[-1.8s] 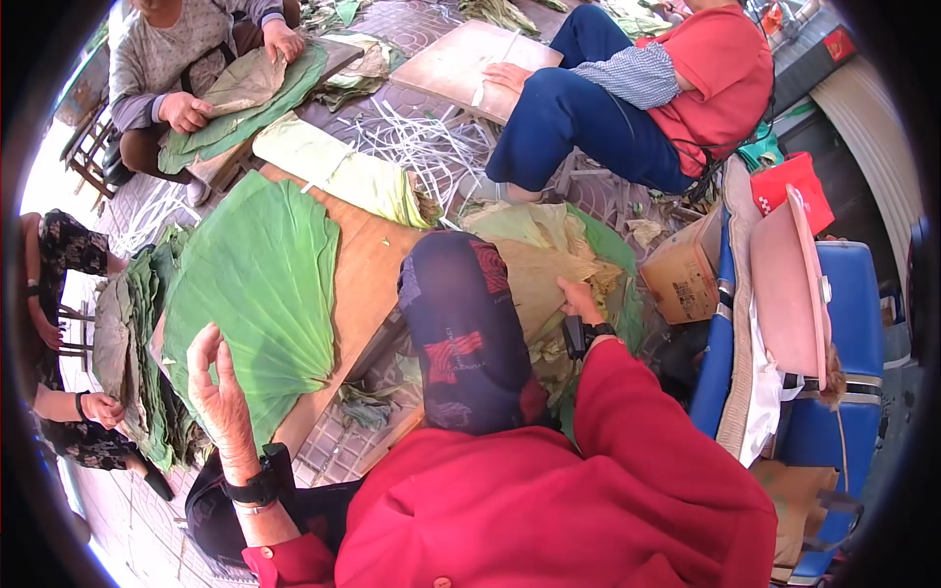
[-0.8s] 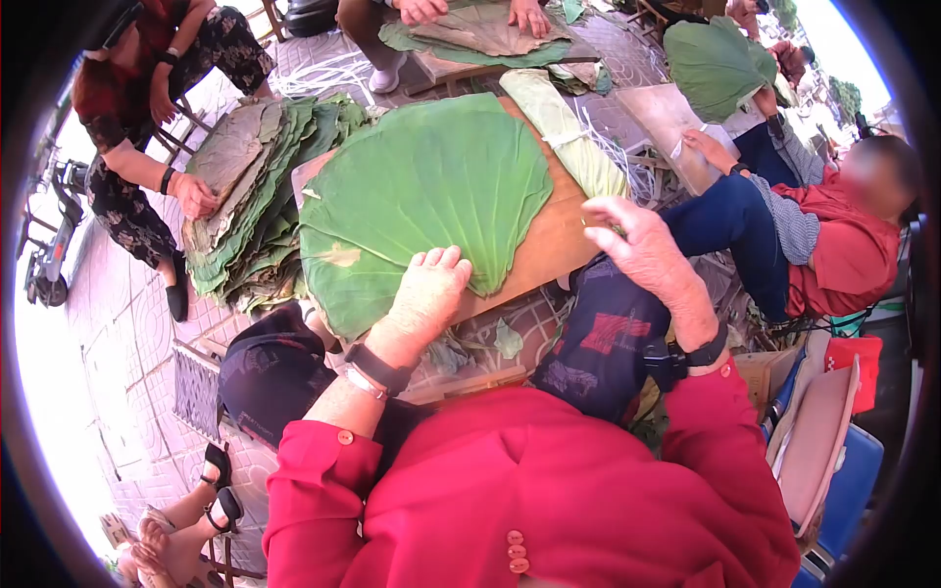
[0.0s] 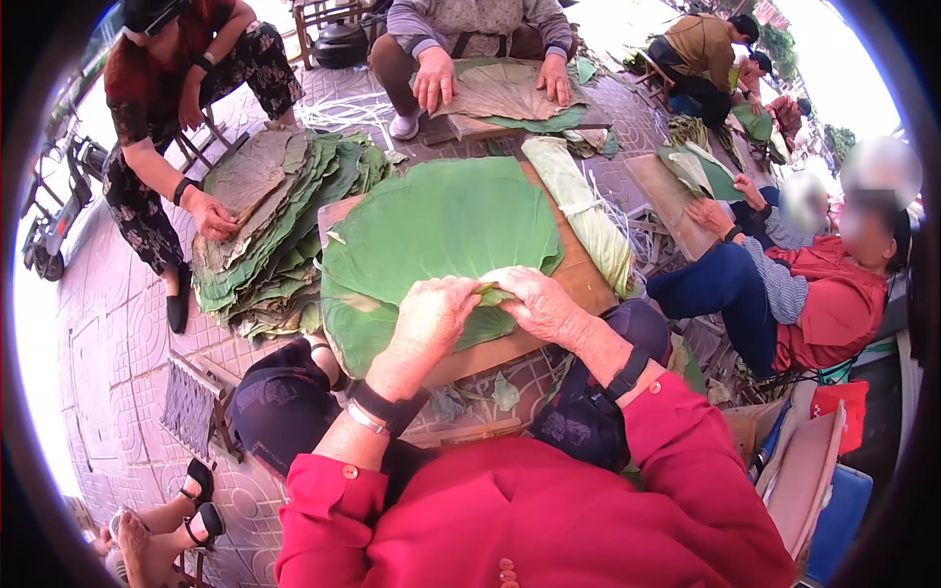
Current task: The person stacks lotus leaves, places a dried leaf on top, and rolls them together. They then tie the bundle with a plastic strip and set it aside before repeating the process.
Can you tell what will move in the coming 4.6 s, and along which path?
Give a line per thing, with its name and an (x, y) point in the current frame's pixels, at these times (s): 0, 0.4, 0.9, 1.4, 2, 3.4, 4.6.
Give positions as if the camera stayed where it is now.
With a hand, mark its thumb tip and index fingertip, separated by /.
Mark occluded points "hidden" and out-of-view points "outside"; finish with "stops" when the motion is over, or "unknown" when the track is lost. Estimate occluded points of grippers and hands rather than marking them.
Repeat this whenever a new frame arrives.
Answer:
green lotus leaf: (448, 235) (474, 228) (552, 253) (738, 347) (658, 366) (647, 365) (675, 372)
left hand: (475, 301)/(474, 287) (475, 299)/(480, 284) (446, 291)/(450, 246) (455, 292)/(456, 264) (459, 298)/(460, 278) (462, 306)/(463, 291) (472, 312)/(470, 300)
right hand: (498, 306)/(485, 283) (487, 302)/(476, 275) (667, 228)/(663, 210) (800, 341)/(800, 333) (705, 375)/(705, 369) (677, 371)/(678, 369) (641, 408)/(640, 406)

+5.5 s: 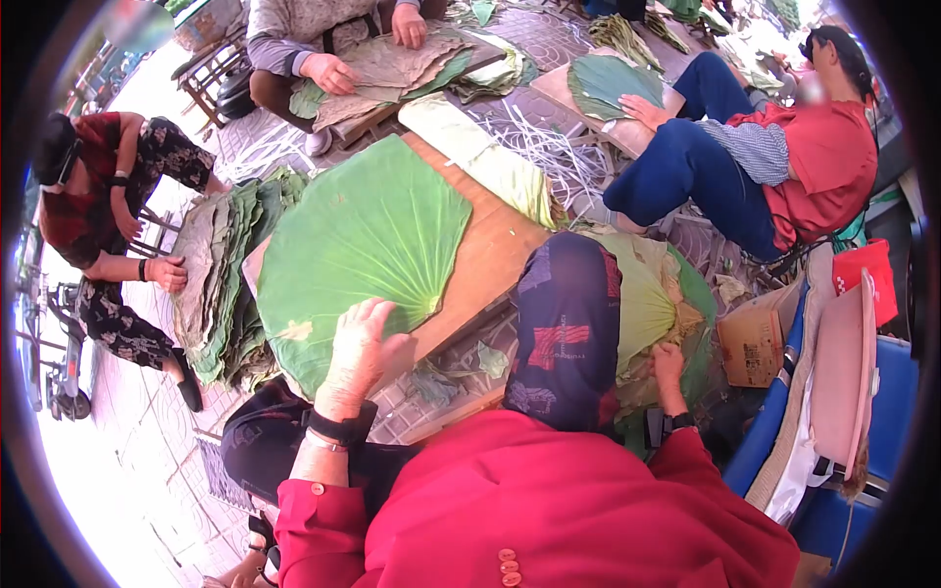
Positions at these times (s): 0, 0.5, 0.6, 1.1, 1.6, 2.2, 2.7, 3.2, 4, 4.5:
green lotus leaf with a brown spot: (365, 250) (367, 257) (368, 260) (476, 204) (625, 275) (615, 302) (630, 259) stops
bundle of lotus leaves: (478, 159) (478, 159) (478, 159) (478, 159) (478, 159) (478, 159) (478, 159) (469, 161) (261, 231) (282, 235)
white plastic strip: (476, 153) (476, 153) (476, 153) (476, 153) (476, 153) (476, 153) (476, 153) (476, 153) (290, 233) (310, 245)
left hand: (397, 337)/(390, 308) (383, 337)/(388, 328) (379, 340)/(386, 330) (303, 313)/(281, 285) (332, 310)/(333, 292) (361, 301)/(365, 290) (372, 303)/(373, 293) (359, 305)/(357, 296) (202, 242)/(241, 217) (262, 228)/(273, 219)
right hand: (652, 344)/(654, 344) (525, 321)/(523, 273) (464, 356)/(443, 302) (631, 158)/(610, 148) (671, 290)/(667, 286) (666, 304)/(672, 301) (569, 175)/(575, 164) (498, 183)/(494, 178) (307, 271)/(302, 255) (323, 224)/(325, 203)

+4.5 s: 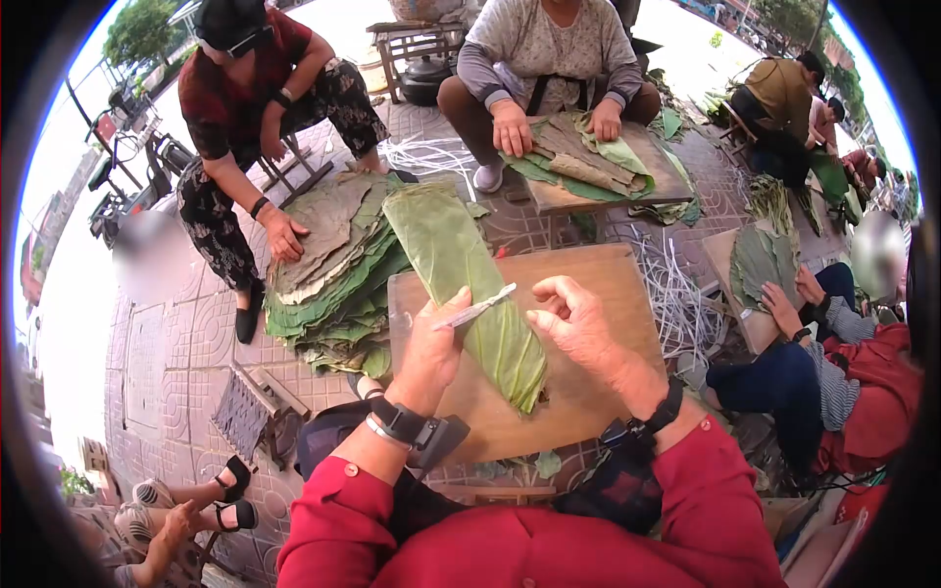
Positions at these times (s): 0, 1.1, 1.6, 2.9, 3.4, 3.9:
bundle of lotus leaves: (465, 291) (498, 329) (500, 326) (494, 324) (504, 340) (504, 337)
white plastic strip: (478, 307) (489, 348) (480, 363) hidden (504, 344) (514, 346)
left hand: (468, 290)/(476, 282) (500, 337)/(505, 325) (502, 336)/(506, 327) (499, 340)/(504, 334) (511, 340)/(517, 325) (505, 334)/(510, 327)
right hand: (529, 323)/(535, 301) (511, 357)/(511, 345) (508, 369)/(514, 359) (507, 359)/(507, 351) (528, 326)/(523, 334) (536, 318)/(527, 321)

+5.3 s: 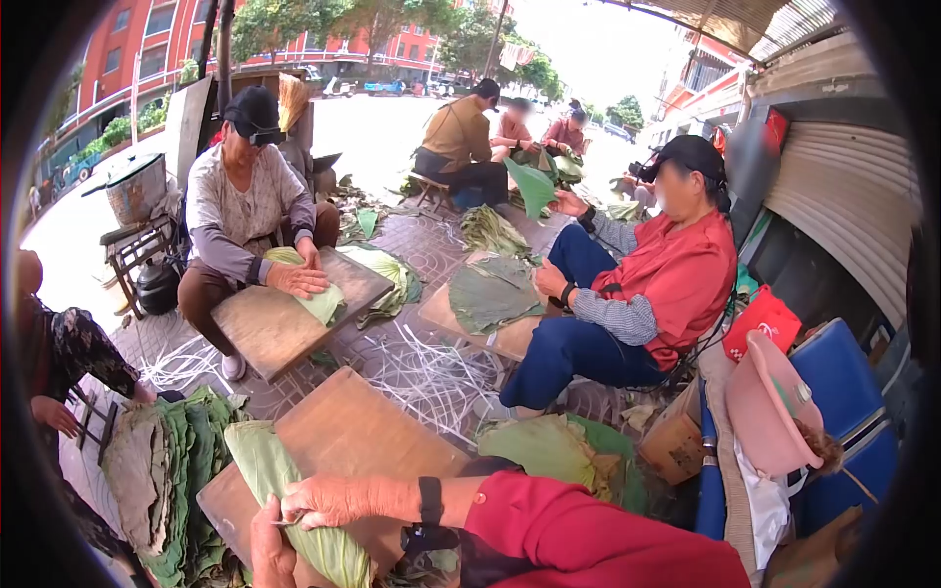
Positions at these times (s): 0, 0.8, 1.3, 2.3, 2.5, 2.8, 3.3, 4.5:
bundle of lotus leaves: (294, 503) (296, 506) (300, 508) (278, 500) (260, 491) (256, 493) (280, 492) (256, 484)
white plastic strip: (291, 520) (305, 510) (303, 505) (299, 477) (298, 469) (296, 460) (288, 510) (304, 439)
left hand: (269, 495)/(287, 492) (296, 504)/(293, 493) (299, 503)/(296, 493) (269, 494)/(268, 482) (250, 492)/(253, 475) (251, 492)/(250, 475) (278, 489)/(275, 478) (250, 488)/(251, 474)
right hand: (306, 524)/(301, 519) (290, 473)/(283, 480) (289, 479)/(283, 475) (315, 403)/(315, 407) (326, 394)/(328, 399) (340, 374)/(336, 378) (298, 505)/(301, 499) (333, 401)/(333, 408)

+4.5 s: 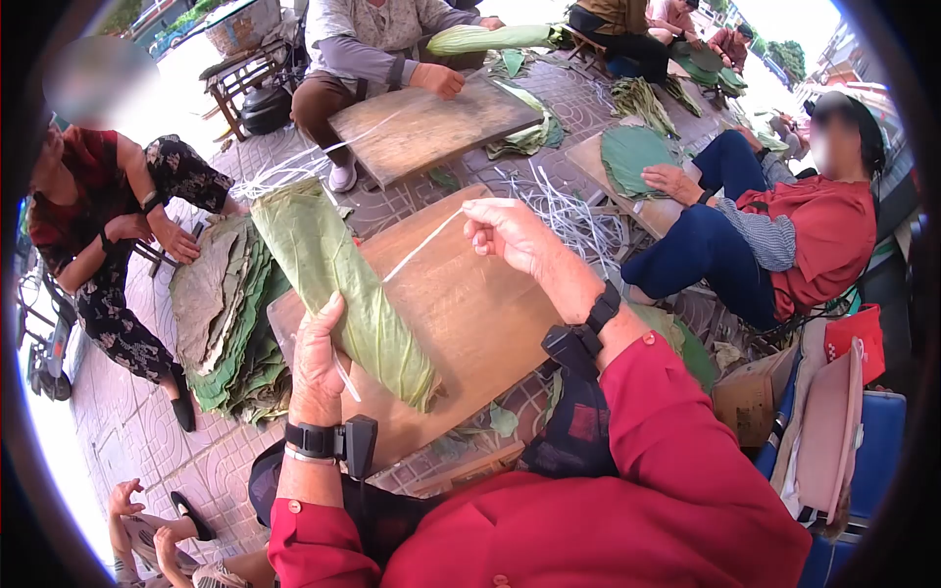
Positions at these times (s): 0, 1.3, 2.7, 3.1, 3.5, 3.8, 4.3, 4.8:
bundle of lotus leaves: (344, 294) (368, 305) (374, 335) (389, 332) (401, 326) (391, 342) (373, 348) (369, 358)
left hand: (335, 297)/(341, 281) (355, 301)/(367, 290) (380, 365)/(361, 341) (378, 368)/(375, 348) (345, 377)/(337, 364) (335, 398)/(325, 391) (332, 405)/(326, 399) (374, 402)/(354, 379)
right hand: (469, 209)/(465, 217) (397, 333)/(392, 332) (412, 357)/(404, 308) (438, 318)/(431, 288) (466, 305)/(467, 286) (473, 314)/(474, 287) (400, 370)/(382, 333) (389, 390)/(373, 354)

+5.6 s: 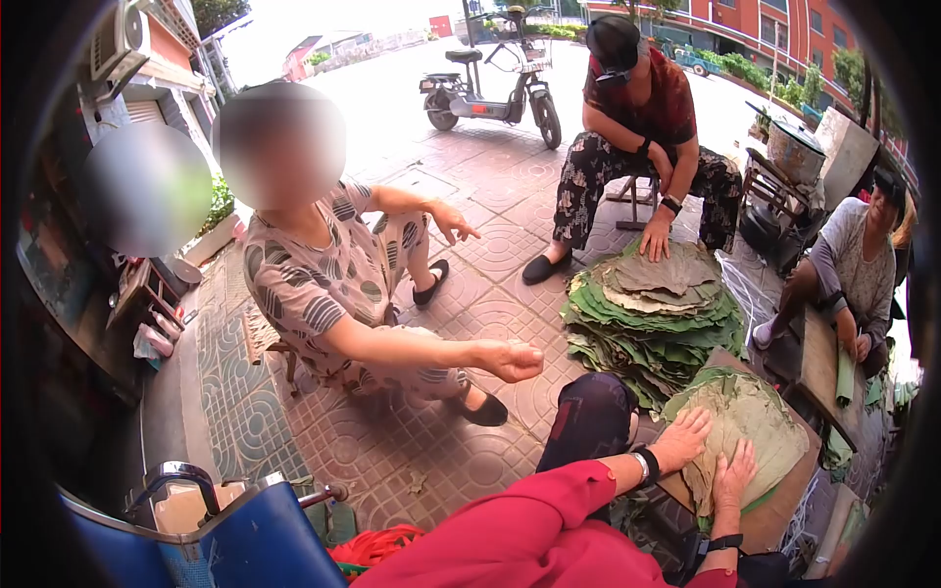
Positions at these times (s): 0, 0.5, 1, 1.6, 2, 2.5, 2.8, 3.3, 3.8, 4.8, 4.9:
left hand: (699, 451)/(710, 421) (701, 450)/(711, 421) (702, 449)/(711, 422) (701, 447)/(713, 421) (733, 444)/(743, 418) (727, 450)/(735, 416) (726, 449)/(735, 415) (726, 450)/(735, 416) (685, 484)/(715, 444) stops
right hand: (724, 459)/(744, 441) (755, 467)/(774, 455) stops

